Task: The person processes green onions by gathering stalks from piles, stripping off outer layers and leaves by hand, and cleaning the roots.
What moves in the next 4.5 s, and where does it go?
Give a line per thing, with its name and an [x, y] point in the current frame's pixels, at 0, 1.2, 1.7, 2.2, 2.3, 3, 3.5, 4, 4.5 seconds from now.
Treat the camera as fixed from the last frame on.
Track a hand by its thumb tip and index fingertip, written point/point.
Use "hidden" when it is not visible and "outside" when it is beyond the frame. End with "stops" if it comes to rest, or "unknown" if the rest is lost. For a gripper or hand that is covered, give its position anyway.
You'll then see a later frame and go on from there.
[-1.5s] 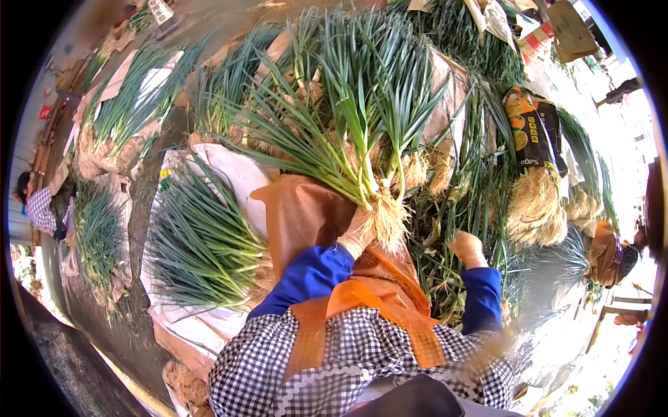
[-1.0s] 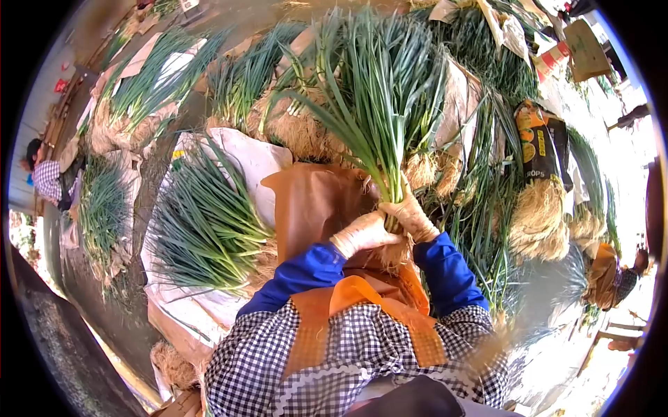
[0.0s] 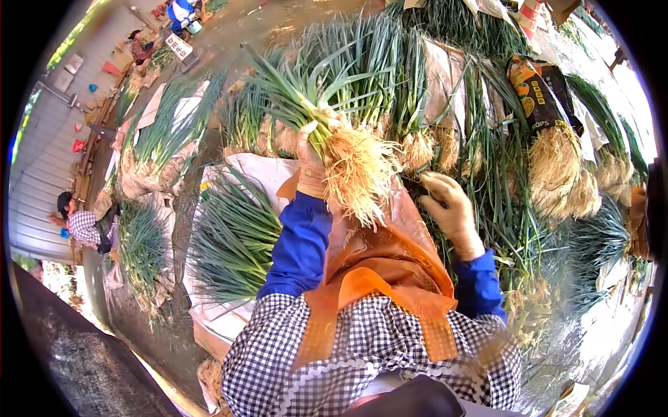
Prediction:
thick bunch of green onions: [322, 123] [217, 254] [249, 258] hidden hidden hidden hidden hidden hidden
bunch of green onions: hidden hidden [355, 96] [386, 112] [391, 129] [388, 129] [383, 129] [387, 132] [391, 133]
left hand: [317, 124]/[325, 108] [223, 257]/[229, 248] [257, 273]/[251, 274] [401, 173]/[405, 168] [413, 183]/[418, 178] [412, 196]/[422, 193] [412, 192]/[412, 187] [412, 198]/[415, 190] [418, 194]/[418, 190]
right hand: [425, 198]/[425, 181] [440, 181]/[434, 179] [361, 117]/[374, 112] [404, 153]/[405, 158] [414, 164]/[421, 173] [413, 148]/[405, 159] [466, 206]/[471, 209] [412, 149]/[417, 159] [448, 199]/[451, 196]

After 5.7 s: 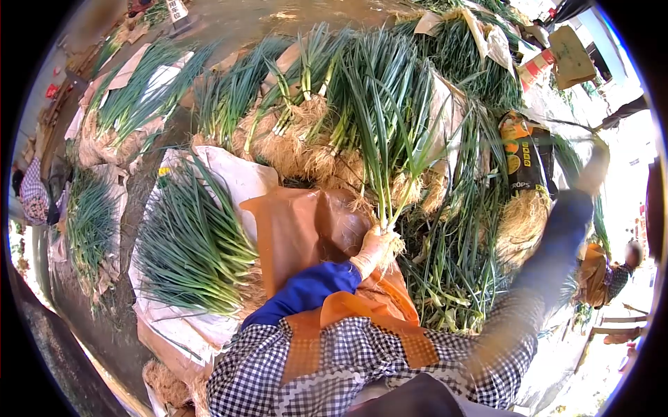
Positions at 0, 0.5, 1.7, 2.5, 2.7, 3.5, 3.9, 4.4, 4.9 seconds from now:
bunch of green onions: [384, 162] [387, 167] [378, 161] [382, 172] [386, 170] [365, 164] [373, 160] [369, 163] [351, 142]
left hand: [394, 231]/[394, 224] [398, 233]/[397, 226] [388, 226]/[389, 217] [387, 231]/[390, 220] [394, 227]/[400, 226] [366, 227]/[368, 218] [371, 232]/[364, 223] [365, 224]/[367, 221] [358, 194]/[363, 188]
right hand: [598, 151]/[596, 143] [456, 280]/[461, 279] [377, 211]/[387, 212] [400, 228]/[399, 235] [424, 238]/[421, 242] [432, 268]/[436, 271] [358, 220]/[363, 214] [369, 216]/[367, 212] [409, 166]/[412, 164]

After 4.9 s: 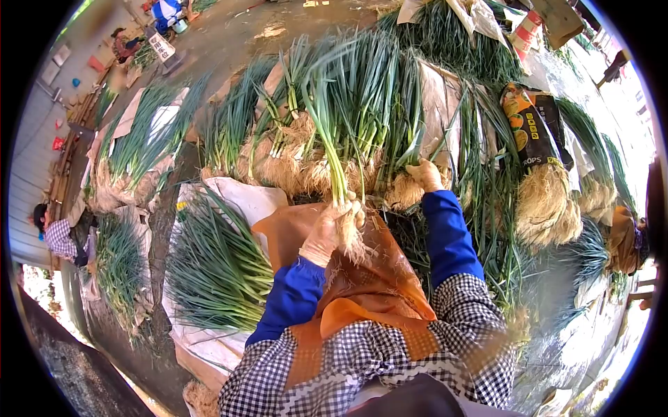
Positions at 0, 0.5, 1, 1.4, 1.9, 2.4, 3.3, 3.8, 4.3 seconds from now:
bunch of green onions: [333, 156] [360, 178] [365, 184] [350, 178] [372, 181] [373, 183] [361, 182] stops
left hand: [349, 207]/[354, 199] [391, 233]/[390, 226] [389, 230]/[385, 224] [389, 229]/[387, 230] [393, 233]/[390, 225] [392, 225]/[390, 224] [375, 228]/[376, 221] stops
right hand: [408, 164]/[412, 161] [432, 233]/[431, 238] [390, 207]/[399, 200] [431, 270]/[433, 270] [413, 188]/[407, 197] [435, 261]/[440, 265] [426, 257]/[434, 258] [396, 265]/[394, 261] [386, 223]/[383, 206]

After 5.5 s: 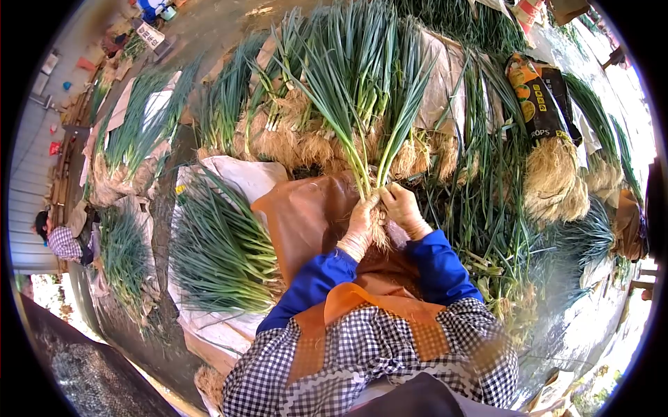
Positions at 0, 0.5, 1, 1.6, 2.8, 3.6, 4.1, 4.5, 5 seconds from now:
bunch of green onions: [365, 151] [367, 152] [365, 147] [351, 139] [333, 130] [369, 158] [368, 155] [373, 158] [367, 154]
left hand: [375, 193]/[379, 194] [382, 199]/[380, 195] [376, 198]/[380, 201] [366, 198]/[371, 195] [377, 183]/[378, 183] [406, 207]/[402, 204] [400, 204]/[396, 198] stops
right hand: [384, 192]/[385, 197] [386, 188]/[382, 194] [386, 188]/[384, 197] [373, 172]/[371, 171] [411, 146]/[412, 148] [448, 206]/[456, 206] [417, 219]/[423, 230] [410, 204]/[417, 202] [399, 158]/[406, 167]

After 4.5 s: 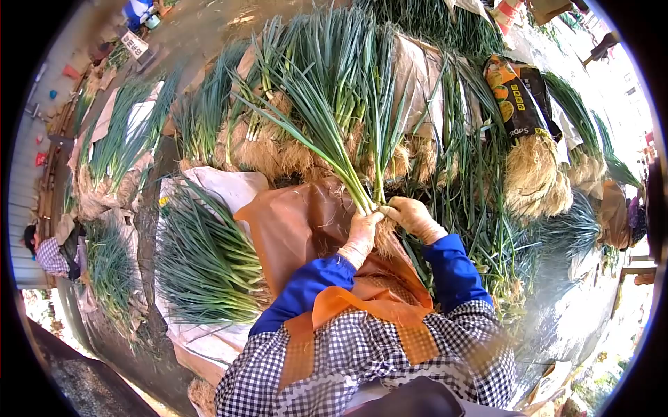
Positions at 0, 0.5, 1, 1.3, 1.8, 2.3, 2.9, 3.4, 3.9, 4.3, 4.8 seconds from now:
bunch of green onions: [352, 165] [346, 160] [348, 160] [339, 157] [342, 163] [343, 162] [343, 160] [341, 161] [343, 155] [323, 150] [320, 158]
left hand: [381, 211]/[379, 204] [379, 213]/[376, 205] [370, 208]/[374, 203] [364, 206]/[372, 205] [370, 211]/[376, 205] [362, 206]/[369, 201] [356, 205]/[364, 206] [367, 207]/[371, 204] [363, 206]/[370, 203] [352, 206]/[359, 200] [357, 204]/[365, 195]
right hand: [390, 208]/[397, 205] [378, 163]/[385, 172] [438, 219]/[443, 224] [374, 175]/[370, 179] [378, 186]/[385, 194] [405, 213]/[407, 205] [410, 219]/[413, 215] [375, 179]/[386, 190] [409, 207]/[404, 204] [356, 165]/[357, 168] [406, 163]/[398, 164]

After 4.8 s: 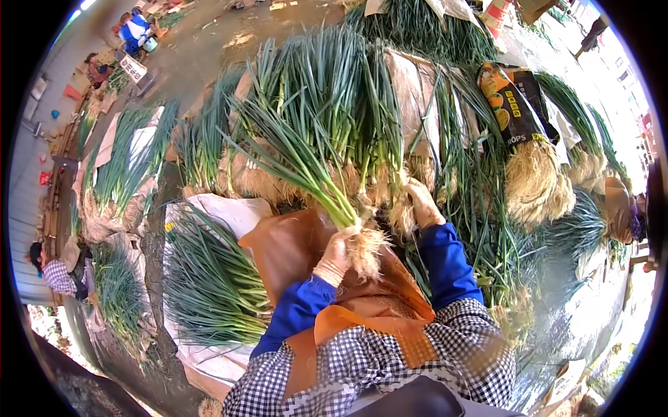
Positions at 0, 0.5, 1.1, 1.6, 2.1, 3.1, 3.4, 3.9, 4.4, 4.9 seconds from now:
bunch of green onions: [318, 186] [351, 191] [356, 191] [355, 193] [358, 193] [345, 194] [339, 191] [341, 190] [340, 188] [338, 185]
left hand: [357, 230]/[364, 220] [391, 244]/[388, 235] [377, 238]/[383, 229] [383, 242]/[386, 233] [385, 240]/[386, 232] [365, 248]/[371, 242] [359, 240]/[367, 235] [366, 238]/[367, 232] [356, 241]/[368, 235] [349, 238]/[361, 233]
right hand: [404, 184]/[397, 186] [383, 190]/[398, 192] [398, 273]/[399, 271] [400, 188]/[387, 197] [388, 192]/[394, 203] [374, 187]/[374, 195] [379, 252]/[380, 252] [366, 209]/[377, 219] [375, 194]/[370, 202] [386, 194]/[380, 202]

